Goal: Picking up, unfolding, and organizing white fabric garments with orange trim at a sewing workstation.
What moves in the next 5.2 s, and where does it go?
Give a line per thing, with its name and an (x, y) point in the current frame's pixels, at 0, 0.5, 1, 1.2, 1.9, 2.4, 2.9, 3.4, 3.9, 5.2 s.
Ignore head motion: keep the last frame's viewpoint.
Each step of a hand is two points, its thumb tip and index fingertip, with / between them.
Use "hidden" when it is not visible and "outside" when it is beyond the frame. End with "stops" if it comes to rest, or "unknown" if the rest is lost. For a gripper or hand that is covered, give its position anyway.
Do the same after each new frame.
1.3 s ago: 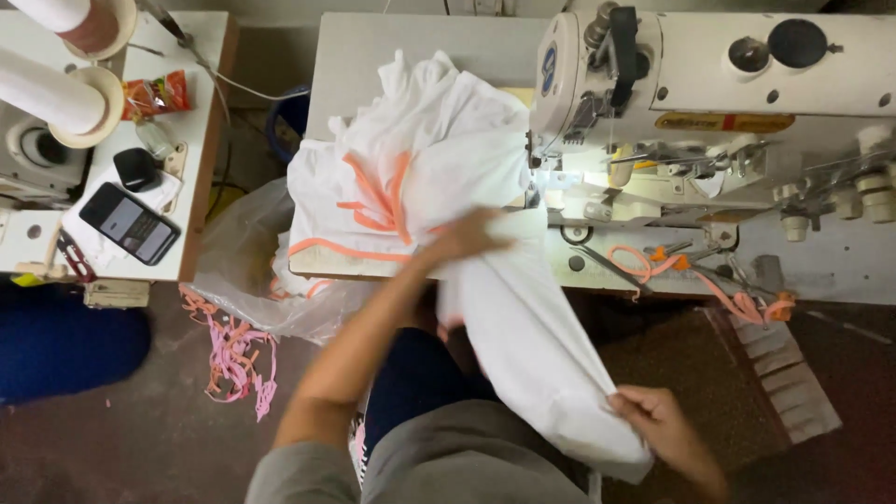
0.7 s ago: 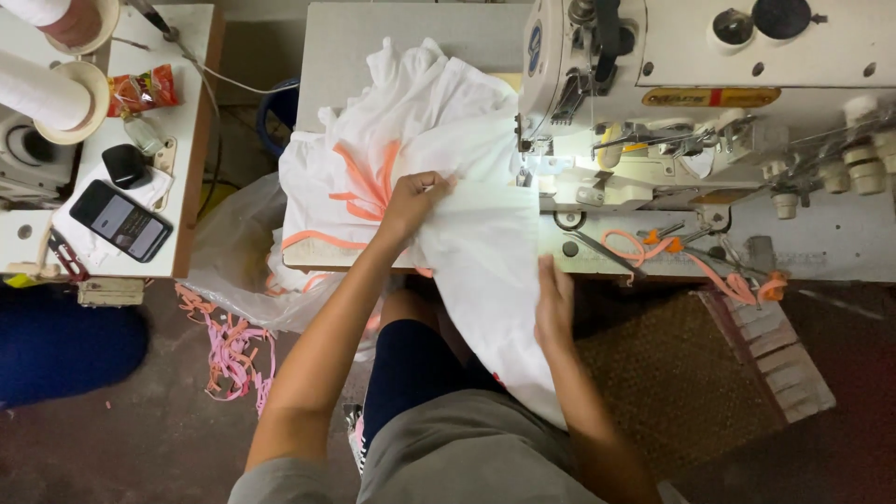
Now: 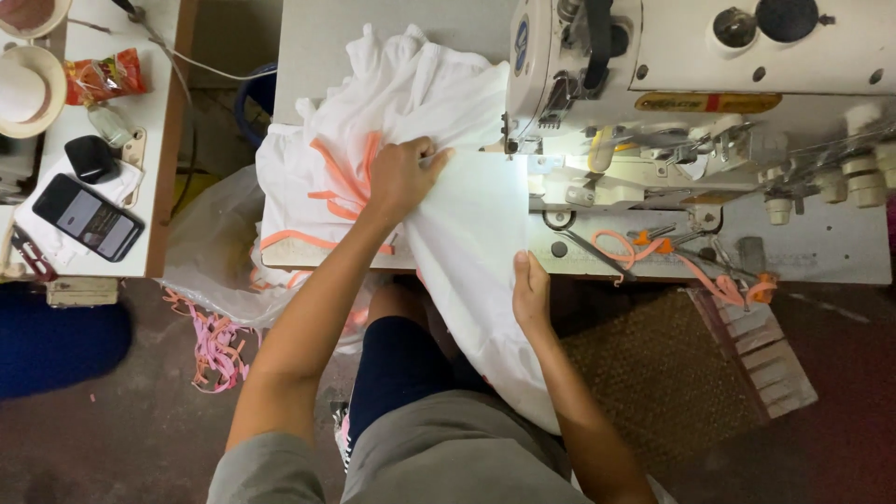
white shirt with orange trim and red lettering: (473, 245) (468, 185) (460, 205) (451, 209) (441, 185) (439, 185) (449, 186) (439, 156) (424, 143) (424, 143)
white shirt with orange trim and red lettering: hidden hidden hidden hidden hidden hidden (587, 429) (572, 469) (567, 328) (483, 294)
left hand: (446, 157)/(429, 164) (451, 75)/(424, 90) (454, 252)/(430, 216) (381, 213)/(377, 204) (374, 89)/(371, 101) (416, 264)/(410, 257) (389, 191)/(386, 196) (395, 126)/(391, 130) (476, 216)/(479, 219) (439, 205)/(433, 206)
right hand: (522, 255)/(515, 278) (514, 253)/(506, 275) (517, 215)/(502, 217) (517, 217)/(499, 222) (518, 251)/(503, 268) (518, 221)/(500, 222) (527, 314)/(512, 345) (526, 238)/(506, 268) (583, 359)/(581, 348) (526, 302)/(509, 303)

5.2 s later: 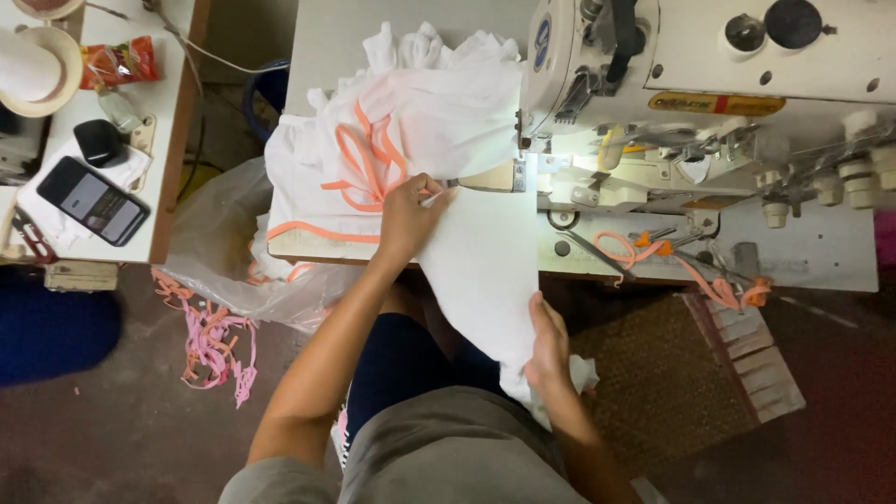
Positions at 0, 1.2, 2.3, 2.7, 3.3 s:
white shirt with orange trim and red lettering: (490, 280) (484, 186) (454, 189) (453, 176) (463, 179)
left hand: (450, 192)/(444, 193) (433, 50)/(419, 52) (375, 68)/(369, 97) (446, 246)/(419, 219) (409, 178)/(400, 188)
right hand: (533, 288)/(515, 290) (524, 217)/(515, 238) (526, 243)/(521, 268) (528, 208)/(509, 219) (527, 315)/(520, 347)

